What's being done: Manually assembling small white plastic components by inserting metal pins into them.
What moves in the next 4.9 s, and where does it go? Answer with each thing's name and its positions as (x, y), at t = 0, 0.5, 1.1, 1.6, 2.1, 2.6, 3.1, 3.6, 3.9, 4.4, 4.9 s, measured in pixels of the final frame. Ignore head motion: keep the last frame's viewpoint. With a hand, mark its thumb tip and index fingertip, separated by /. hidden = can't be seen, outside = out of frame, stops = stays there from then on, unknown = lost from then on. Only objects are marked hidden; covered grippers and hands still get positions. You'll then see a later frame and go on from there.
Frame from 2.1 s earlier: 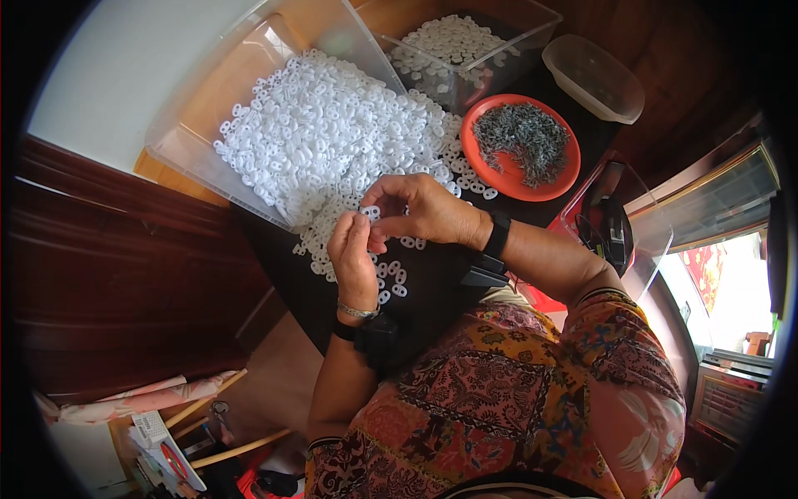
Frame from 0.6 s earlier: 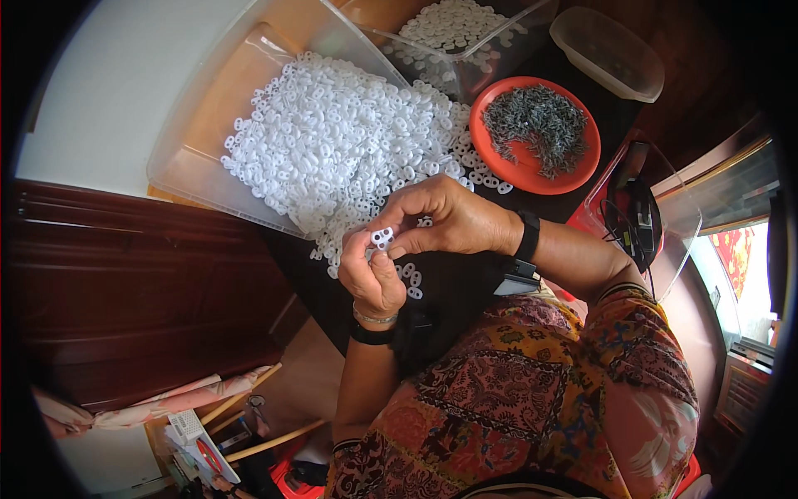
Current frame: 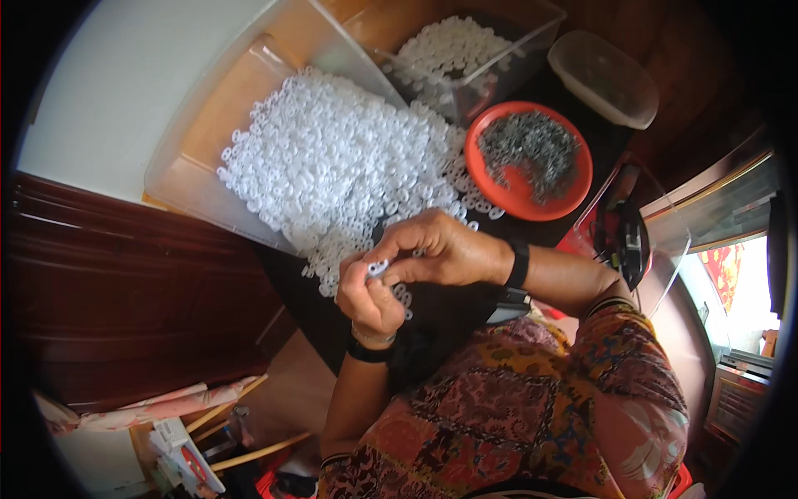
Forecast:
white oval two-hole plastic piece: (378, 267) (369, 271) (377, 239) (392, 242) (382, 247) (385, 248) hidden hidden hidden hidden hidden
left hand: (378, 277)/(365, 258) (360, 275)/(356, 262) (364, 231)/(376, 248) (379, 235)/(395, 245) (365, 241)/(379, 258) (371, 241)/(385, 259) (374, 246)/(388, 264) (324, 231)/(334, 231) (326, 226)/(335, 225) (329, 226)/(337, 226) (336, 225)/(344, 227)
right hand: (391, 283)/(374, 267) (378, 283)/(365, 274) (387, 260)/(370, 231) (394, 255)/(385, 239) (387, 264)/(375, 240) (387, 262)/(378, 242) (390, 267)/(386, 254) (419, 23)/outside (395, 213)/(392, 209) (401, 203)/(400, 202) (399, 206)/(401, 203)

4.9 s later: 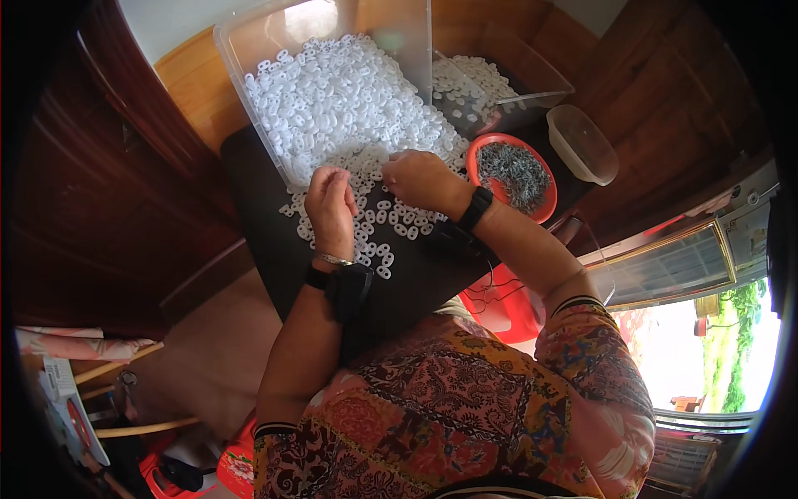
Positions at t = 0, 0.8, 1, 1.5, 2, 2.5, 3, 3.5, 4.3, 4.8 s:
right hand: (394, 183)/(393, 182) (393, 186)/(392, 180) (396, 184)/(394, 177) (385, 184)/(382, 174) (381, 188)/(377, 183) (386, 194)/(385, 187) (486, 181)/(482, 173) (507, 175)/(506, 172) (494, 178)/(494, 176) (487, 176)/(486, 172)

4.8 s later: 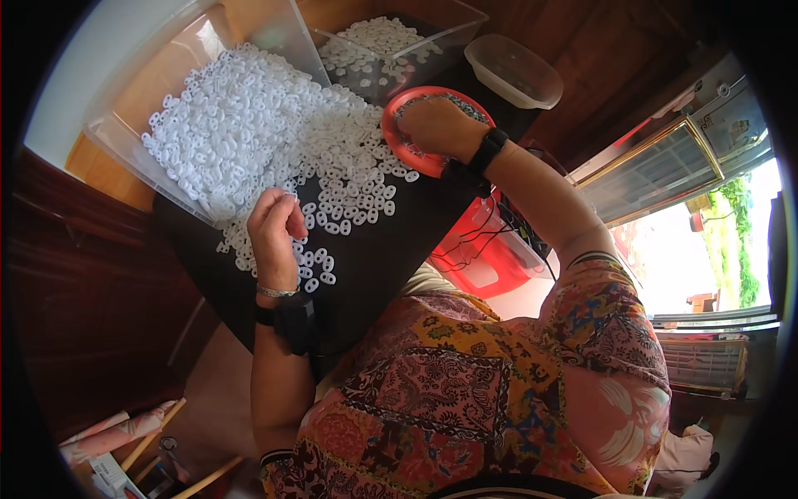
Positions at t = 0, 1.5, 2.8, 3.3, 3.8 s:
right hand: (415, 137)/(413, 133) (424, 117)/(417, 111) (296, 187)/(299, 192) (299, 190)/(302, 192) (303, 196)/(306, 193)

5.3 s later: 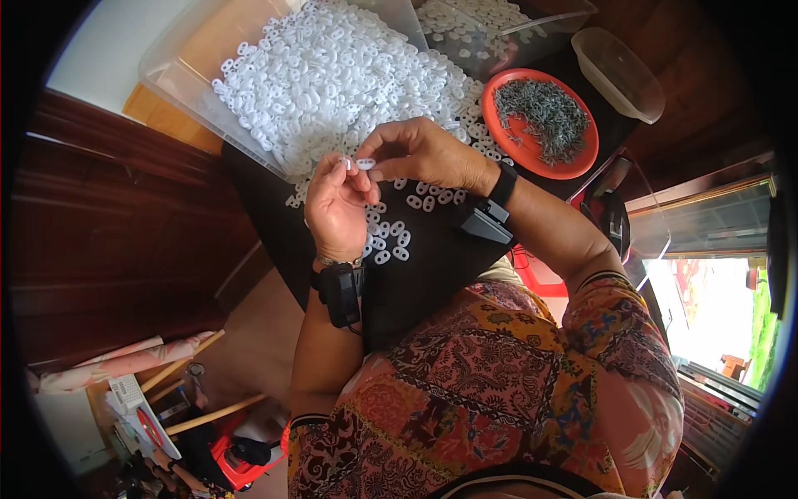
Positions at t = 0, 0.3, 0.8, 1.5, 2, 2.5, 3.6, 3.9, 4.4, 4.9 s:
small white plastic insert: (348, 163) (341, 164) (344, 162) (348, 166) (350, 169) (365, 168) (363, 174) (363, 172) (365, 173) hidden
white oval two-hole plastic piece: (365, 163) (362, 167) (366, 162) (365, 151) (366, 171) (367, 147) (361, 164) (362, 160) (363, 163) (363, 172)
left hand: (334, 165)/(348, 170) (331, 165)/(343, 171) (336, 164)/(349, 168) (344, 167)/(356, 171) (338, 168)/(352, 170) (359, 168)/(367, 176) (357, 169)/(367, 177) (360, 168)/(367, 176) (364, 175)/(353, 161) (368, 184)/(352, 167)
right hand: (372, 175)/(360, 163) (367, 167)/(356, 165) (371, 155)/(364, 160) (376, 157)/(365, 148) (374, 177)/(363, 169) (377, 148)/(371, 145) (372, 181)/(365, 163) (372, 183)/(363, 161) (379, 180)/(359, 161) (382, 189)/(362, 172)

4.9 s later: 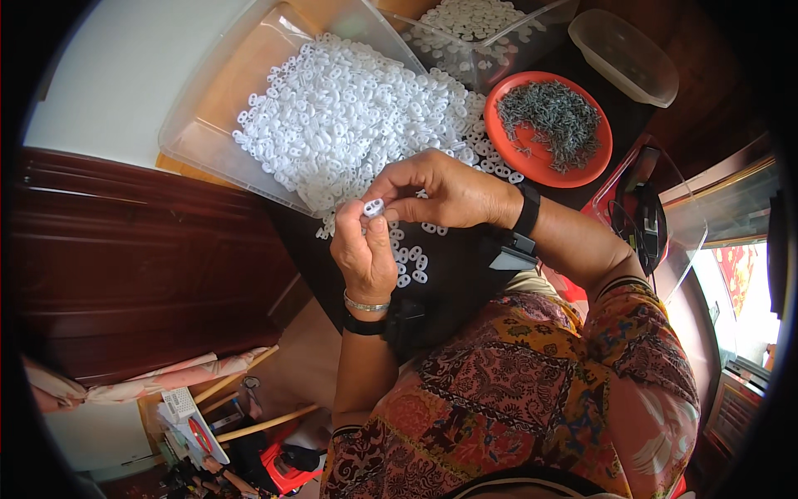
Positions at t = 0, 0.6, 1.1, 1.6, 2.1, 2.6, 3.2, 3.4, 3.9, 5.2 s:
white oval two-hole plastic piece: (373, 207) (372, 215) (369, 232) (363, 232) hidden hidden hidden hidden hidden hidden
left hand: (379, 217)/(365, 201) (372, 228)/(358, 210) (377, 250)/(360, 224) (366, 243)/(356, 222) (357, 210)/(354, 195) (355, 193)/(352, 184) (351, 184)/(349, 180) (352, 184)/(349, 180) (360, 180)/(380, 184) (364, 190)/(373, 197)
right hand: (389, 222)/(370, 208) (384, 234)/(364, 218) (385, 244)/(366, 231) (379, 238)/(366, 232) (398, 142)/(392, 124) (483, 77)/(481, 68) (412, 166)/(411, 164) (411, 160)/(410, 155) (381, 181)/(375, 175) (517, 134)/(517, 125)

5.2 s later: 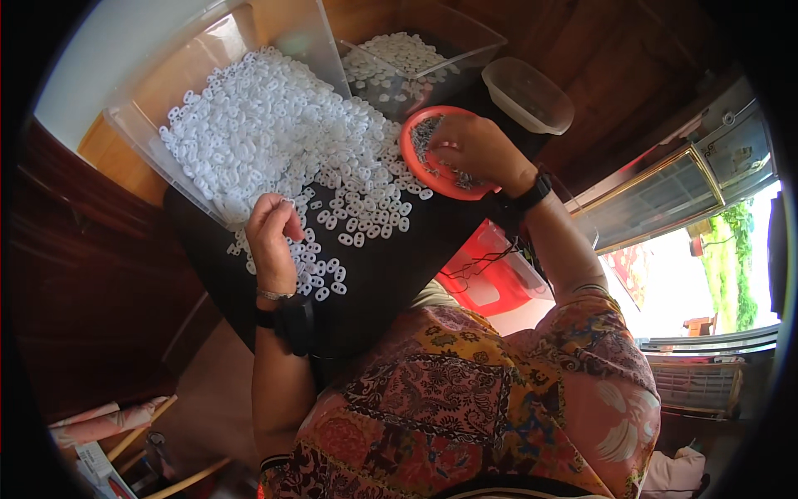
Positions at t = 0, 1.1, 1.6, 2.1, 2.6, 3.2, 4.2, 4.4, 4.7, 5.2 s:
small white plastic insert: (288, 201) hidden (294, 203) (295, 203) (294, 203) (299, 203) (305, 209) stops
right hand: (431, 155)/(431, 148) (444, 159)/(439, 158) (431, 162)/(429, 160) (434, 162)/(434, 155) (451, 146)/(445, 140) (317, 185)/(318, 183) (310, 202)/(307, 201) stops

